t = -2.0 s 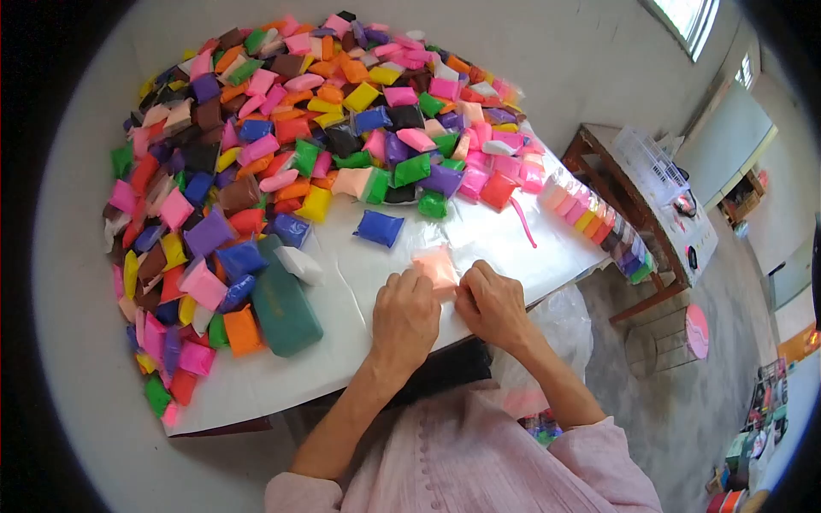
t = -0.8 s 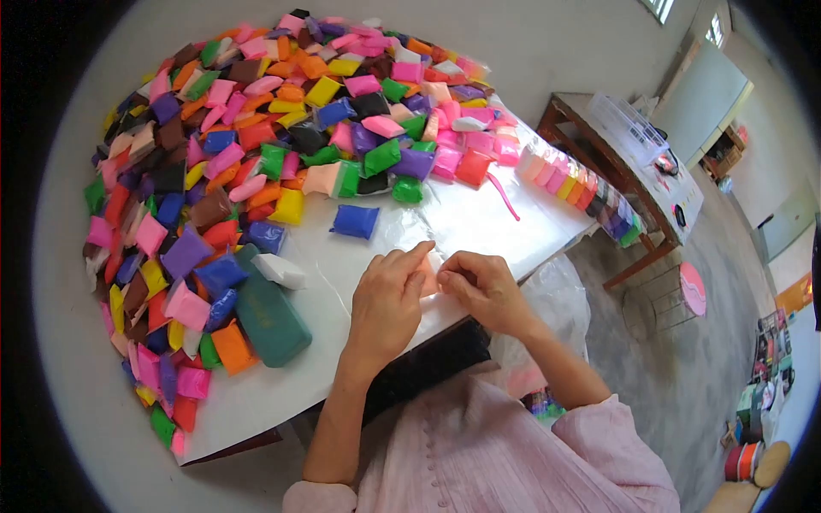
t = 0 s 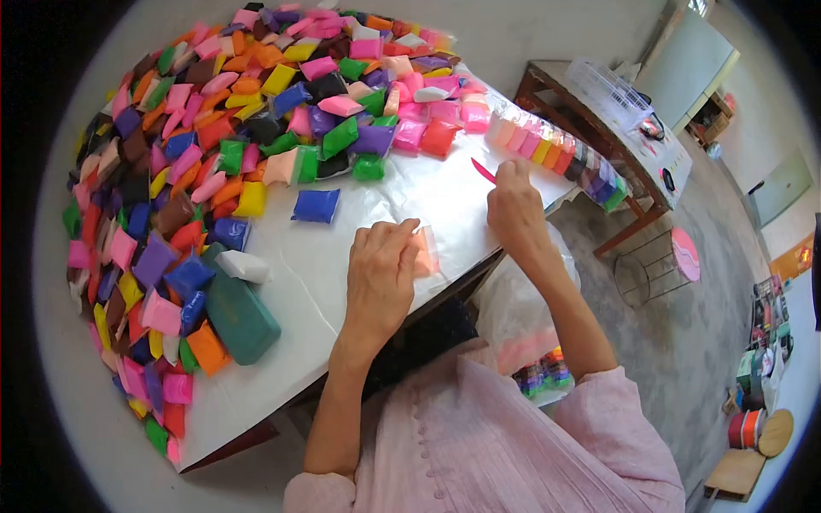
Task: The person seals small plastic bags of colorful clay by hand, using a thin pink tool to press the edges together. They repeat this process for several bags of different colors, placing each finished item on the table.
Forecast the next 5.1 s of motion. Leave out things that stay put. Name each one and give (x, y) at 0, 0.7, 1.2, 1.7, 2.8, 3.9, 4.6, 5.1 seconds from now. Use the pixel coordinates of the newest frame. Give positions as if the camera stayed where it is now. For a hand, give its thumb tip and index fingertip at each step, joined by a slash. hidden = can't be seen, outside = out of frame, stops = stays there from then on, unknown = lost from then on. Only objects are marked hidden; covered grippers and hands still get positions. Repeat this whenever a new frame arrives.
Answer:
peach clay bag: (425, 253) (405, 257) (405, 253) (407, 258) (405, 259) (429, 261) (436, 266) hidden
thin pink plastic tool: (486, 173) (447, 239) (452, 242) (454, 241) (451, 243) (457, 269) (474, 269) (458, 269)
left hand: (409, 245)/(415, 219) (394, 248)/(398, 230) (408, 248)/(402, 234) (411, 249)/(404, 236) (409, 252)/(402, 236) (434, 268)/(420, 259) (433, 269)/(425, 262) (438, 272)/(436, 263)
right hand: (494, 182)/(497, 177) (422, 254)/(412, 254) (417, 259)/(412, 255) (418, 260)/(411, 256) (425, 259)/(413, 256) (443, 270)/(451, 275) (456, 277)/(466, 279) (463, 277)/(467, 264)

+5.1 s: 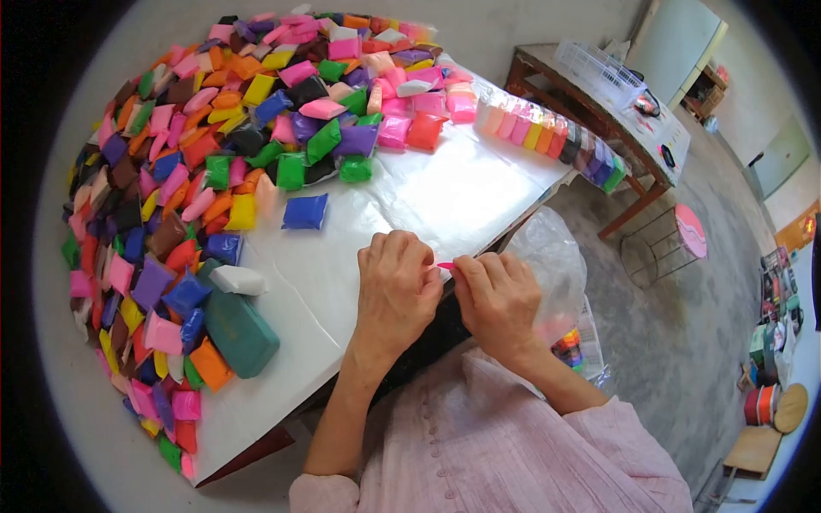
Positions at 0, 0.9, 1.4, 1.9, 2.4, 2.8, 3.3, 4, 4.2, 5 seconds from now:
thin pink plastic tool: (448, 267) (446, 269) (462, 261) (465, 278) (437, 271) (438, 284) (441, 288) (429, 271) (432, 275) (431, 281)
left hand: (431, 270)/(428, 262) (430, 274)/(428, 262) (431, 273)/(427, 263) (419, 261)/(410, 256) (421, 265)/(414, 259) (423, 264)/(416, 260) (423, 265)/(418, 261) (412, 260)/(407, 258) stops
right hand: (458, 274)/(461, 260) (459, 276)/(461, 269) (448, 269)/(452, 257) (456, 290)/(472, 284) (448, 276)/(455, 270) (447, 288)/(456, 283) (449, 287)/(457, 283) (443, 270)/(443, 269) (445, 275)/(445, 273) (444, 280)/(447, 276)

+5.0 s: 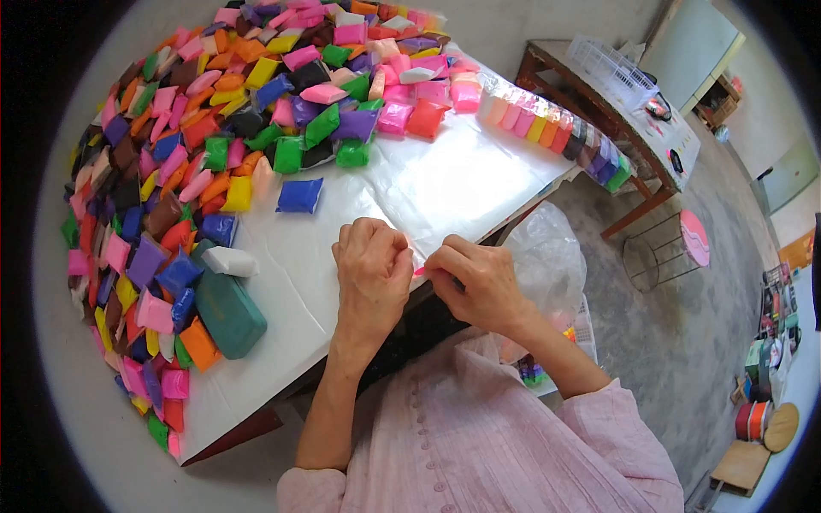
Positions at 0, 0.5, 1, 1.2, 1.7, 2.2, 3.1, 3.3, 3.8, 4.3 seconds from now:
peach clay bag: (416, 263) (415, 262) (415, 264) (415, 262) (414, 257) (396, 245) (404, 245) (395, 245) stops
thin pink plastic tool: (421, 271) (422, 268) (426, 259) (421, 267) (459, 259) (429, 268) (427, 257) (459, 246) (457, 280) (432, 269)
right hand: (434, 271)/(437, 267) (437, 269)/(437, 266) (437, 264)/(441, 256) (436, 269)/(438, 266) (437, 267)/(444, 253) (417, 274)/(421, 267) (435, 252)/(444, 254) (453, 246)/(460, 247) (434, 288)/(429, 281) (416, 264)/(421, 253)

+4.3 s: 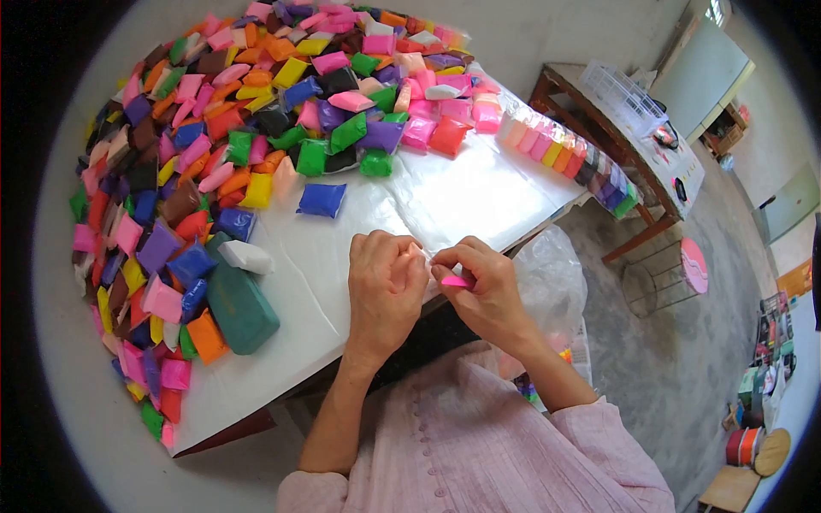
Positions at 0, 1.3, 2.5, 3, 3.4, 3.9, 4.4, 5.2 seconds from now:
peach clay bag: (416, 254) (412, 252) (391, 259) (352, 262) (373, 279) (382, 283) (387, 279) (399, 279)
thin pink plastic tool: (454, 281) (479, 279) (449, 180) (468, 186) stops
left hand: (417, 258)/(412, 251) (418, 254)/(410, 247) (376, 235)/(384, 238) (328, 237)/(338, 240) (351, 246)/(364, 255) (336, 259)/(367, 267) (384, 280)/(387, 272) (380, 301)/(375, 301)
right hand: (435, 275)/(441, 265) (467, 271)/(479, 266) (447, 190)/(456, 171) (444, 320)/(442, 300) (391, 266)/(397, 250) (403, 242)/(402, 262) (407, 243)/(414, 256) (409, 301)/(427, 294)

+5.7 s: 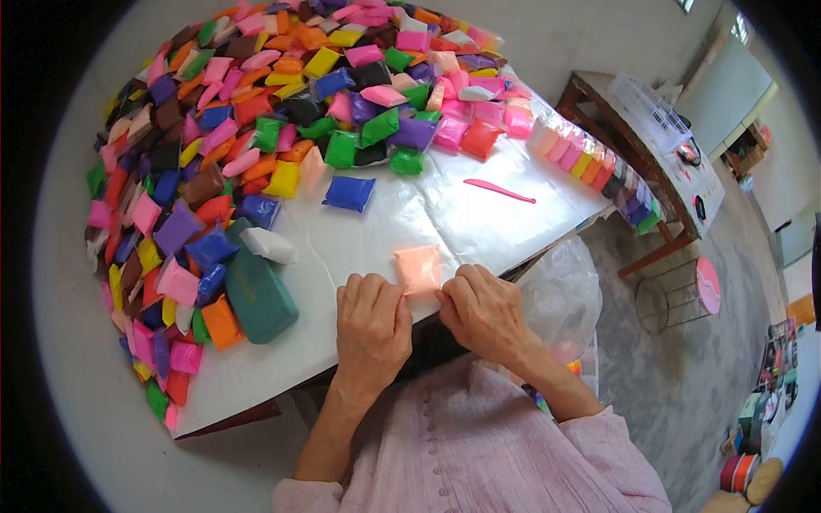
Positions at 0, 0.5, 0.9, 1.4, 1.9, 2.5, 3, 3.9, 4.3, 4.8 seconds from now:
peach clay bag: (418, 271) (425, 250) (412, 250) (412, 252) (408, 254) (406, 250) stops
thin pink plastic tool: (499, 190) (499, 190) (477, 190) (487, 198) (432, 243) (410, 242) stops
left hand: (400, 299)/(399, 299) (417, 248)/(420, 241) (407, 244)/(409, 245) (408, 245)/(408, 257) (402, 244)/(408, 256) (403, 244)/(406, 261) (403, 245)/(405, 262) (404, 248)/(405, 258) stops
right hand: (442, 296)/(453, 297) (441, 280)/(449, 276) (482, 195)/(487, 191) (499, 206)/(500, 200) (440, 249)/(451, 248) (423, 252)/(430, 248) (421, 254)/(436, 261) (424, 255)/(432, 254) (416, 255)/(424, 255) (417, 253)/(425, 254)

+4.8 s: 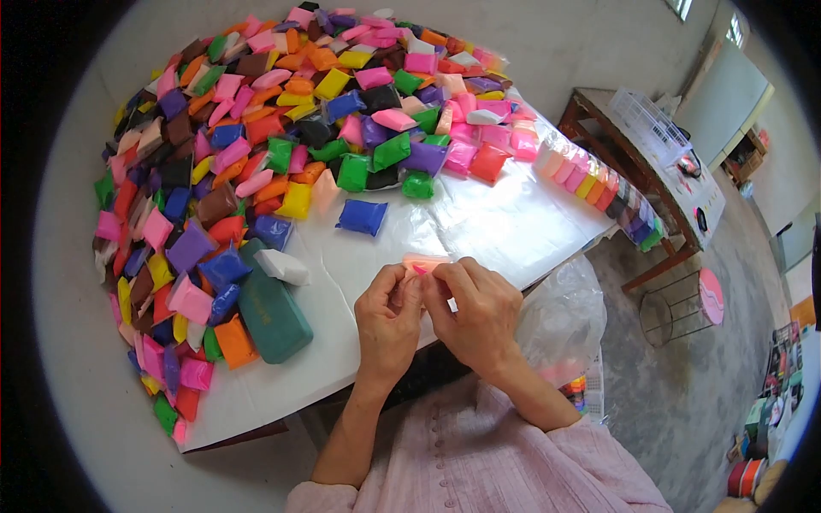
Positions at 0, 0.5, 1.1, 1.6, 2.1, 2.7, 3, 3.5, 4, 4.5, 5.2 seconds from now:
peach clay bag: (423, 269) (421, 269) (415, 273) (414, 276) (426, 286) (422, 283) (430, 284) (411, 285) (422, 289) (394, 289) (303, 256)
thin pink plastic tool: (422, 271) (423, 267) (471, 230) (493, 245) stops
left hand: (421, 276)/(419, 280) (421, 275)/(421, 281) (409, 269)/(413, 266) (411, 269)/(414, 269) (421, 314)/(407, 302) (413, 313)/(410, 313) (409, 316)/(406, 317) (406, 314)/(402, 316) (406, 318)/(404, 320) (385, 328)/(383, 322) (239, 293)/(233, 276)
right hand: (432, 278)/(440, 279) (428, 279)/(443, 280) (478, 239)/(485, 240) (420, 251)/(425, 255) (453, 258)/(462, 251) (445, 302)/(458, 299) (453, 312)/(451, 295) (424, 333)/(413, 286) (443, 312)/(455, 302) (444, 301)/(454, 295) (312, 282)/(297, 243)

